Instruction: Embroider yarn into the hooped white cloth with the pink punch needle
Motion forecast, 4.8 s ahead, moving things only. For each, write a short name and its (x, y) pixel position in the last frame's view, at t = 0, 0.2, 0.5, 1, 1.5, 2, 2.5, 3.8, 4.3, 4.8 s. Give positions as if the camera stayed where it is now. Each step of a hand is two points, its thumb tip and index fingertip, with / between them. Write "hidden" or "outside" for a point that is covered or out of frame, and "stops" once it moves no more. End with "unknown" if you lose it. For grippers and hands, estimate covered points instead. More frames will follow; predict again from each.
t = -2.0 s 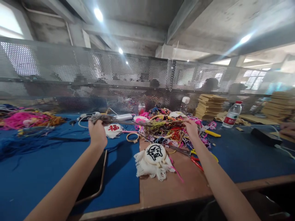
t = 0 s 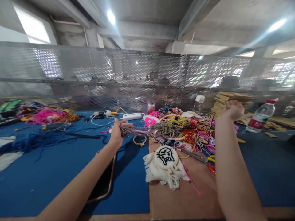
grey yarn bundle: (138, 130) (137, 128) (135, 128) (137, 129) (156, 127) (159, 130) (151, 136) (132, 139) stops
yellow-green yarn tangle: (173, 125) (173, 125) (173, 125) hidden hidden hidden hidden (164, 124) (184, 112) (182, 122)
left hand: (117, 118)/(127, 121) (113, 115)/(124, 117) (119, 118)/(126, 113) (119, 117)/(123, 112) (128, 135)/(129, 130) (138, 134)/(141, 128) (152, 136)/(155, 136) (127, 120)/(126, 125) (123, 122)/(123, 124) (124, 123)/(123, 124)
right hand: (229, 106)/(236, 103) (218, 97)/(218, 92) (170, 118)/(166, 110) (158, 136)/(153, 132) (189, 120)/(188, 120) (180, 113)/(178, 114) (158, 124)/(153, 124) (166, 126)/(166, 119) (191, 106)/(191, 106) (200, 105)/(202, 102)

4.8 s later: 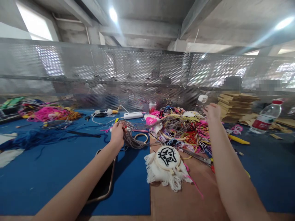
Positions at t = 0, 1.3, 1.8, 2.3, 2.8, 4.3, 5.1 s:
grey yarn bundle: (134, 138) (127, 129) (137, 130) (131, 133) (128, 134) (136, 133) (138, 145)
left hand: (125, 121)/(124, 122) (117, 121)/(117, 117) (131, 134)/(133, 125) (147, 131)/(146, 135) (148, 131)/(147, 136) (142, 130)/(140, 135) (151, 137)/(150, 146)
right hand: (203, 104)/(206, 101) (157, 140)/(158, 139) (156, 126)/(158, 129) (155, 130)/(156, 131) (148, 131)/(147, 129) (160, 117)/(159, 118) (155, 150)/(151, 148)

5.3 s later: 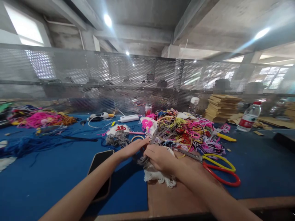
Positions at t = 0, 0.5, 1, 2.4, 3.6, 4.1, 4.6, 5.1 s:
grey yarn bundle: (138, 150) (131, 157) (131, 151) (127, 147) (127, 142) (132, 149) (133, 153) (132, 151)
yellow-green yarn tangle: (175, 125) (175, 125) (175, 125) (175, 125) (175, 125) (175, 125) (158, 141) (157, 141)
left hand: (149, 138)/(151, 151) (151, 147)/(153, 145) (146, 145)/(150, 148) (145, 147)/(153, 147) (143, 143)/(144, 148) (152, 136)/(156, 148) (153, 141)/(151, 151) (144, 132)/(142, 141)
right hand: (147, 159)/(144, 159) (145, 171)/(134, 167) (158, 141)/(154, 139) (164, 135)/(162, 136) (160, 140)/(155, 140) (148, 156)/(145, 156) (157, 143)/(152, 137) (155, 146)/(152, 139)

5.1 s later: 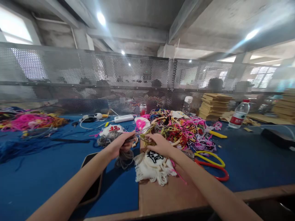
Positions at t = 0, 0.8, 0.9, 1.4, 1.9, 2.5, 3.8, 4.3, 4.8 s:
grey yarn bundle: (124, 152) (118, 149) (116, 147) (118, 149) (115, 147) (115, 147) (113, 143) (112, 145) (112, 147)
red and yellow handled scissors: (204, 161) (204, 161) (204, 161) (204, 161) (204, 161) (204, 161) (202, 160) (233, 161) (184, 132)
yellow-green yarn tangle: (148, 141) (155, 131) (156, 132) (160, 135) (161, 132) stops
left hand: (136, 132)/(134, 141) (139, 135)/(135, 143) (142, 141)/(138, 147) (133, 131)/(131, 138) (131, 141)/(135, 134) (134, 146)/(143, 141) (136, 136)/(137, 138) (134, 134)/(134, 139) (130, 128)/(131, 132)
right hand: (149, 146)/(146, 139) (156, 138)/(155, 123) (150, 145)/(145, 128) (163, 132)/(160, 131) (157, 137)/(152, 136) (152, 139)/(147, 138) (207, 159)/(211, 163) (234, 154)/(230, 151) (186, 131)/(178, 139)

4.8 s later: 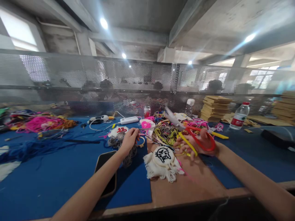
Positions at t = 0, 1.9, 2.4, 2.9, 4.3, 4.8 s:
grey yarn bundle: (124, 146) (124, 149) (148, 137) (154, 139) (179, 133) (174, 139)
red and yellow handled scissors: (189, 132) hidden (206, 139) stops
left hand: (139, 129)/(139, 133) (137, 144)/(132, 140) (145, 131)/(145, 133) (145, 134)/(144, 136) (125, 126)/(123, 126) (148, 148)/(149, 147)

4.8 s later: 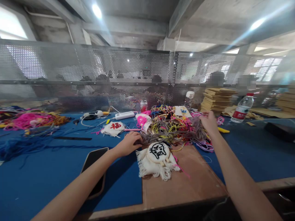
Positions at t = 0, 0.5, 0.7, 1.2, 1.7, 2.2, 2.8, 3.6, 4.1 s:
grey yarn bundle: (171, 135) (156, 136) (156, 136) (157, 136) (155, 137) (155, 137) (155, 137) (149, 138) (153, 137)
left hand: (141, 145)/(142, 144) (136, 131)/(136, 133) (136, 132)/(136, 133) (135, 132)/(135, 133) (134, 133)/(135, 134) (134, 133)/(135, 135) (134, 133)/(136, 135) (132, 133)/(133, 135) (131, 131)/(131, 132)
right hand: (201, 115)/(203, 112) (162, 144)/(159, 143) (160, 143)/(160, 140) (161, 139)/(161, 141) (161, 144)/(157, 142) (160, 144)/(158, 143) (160, 144)/(159, 144) (158, 145)/(157, 145) (169, 125)/(169, 127)

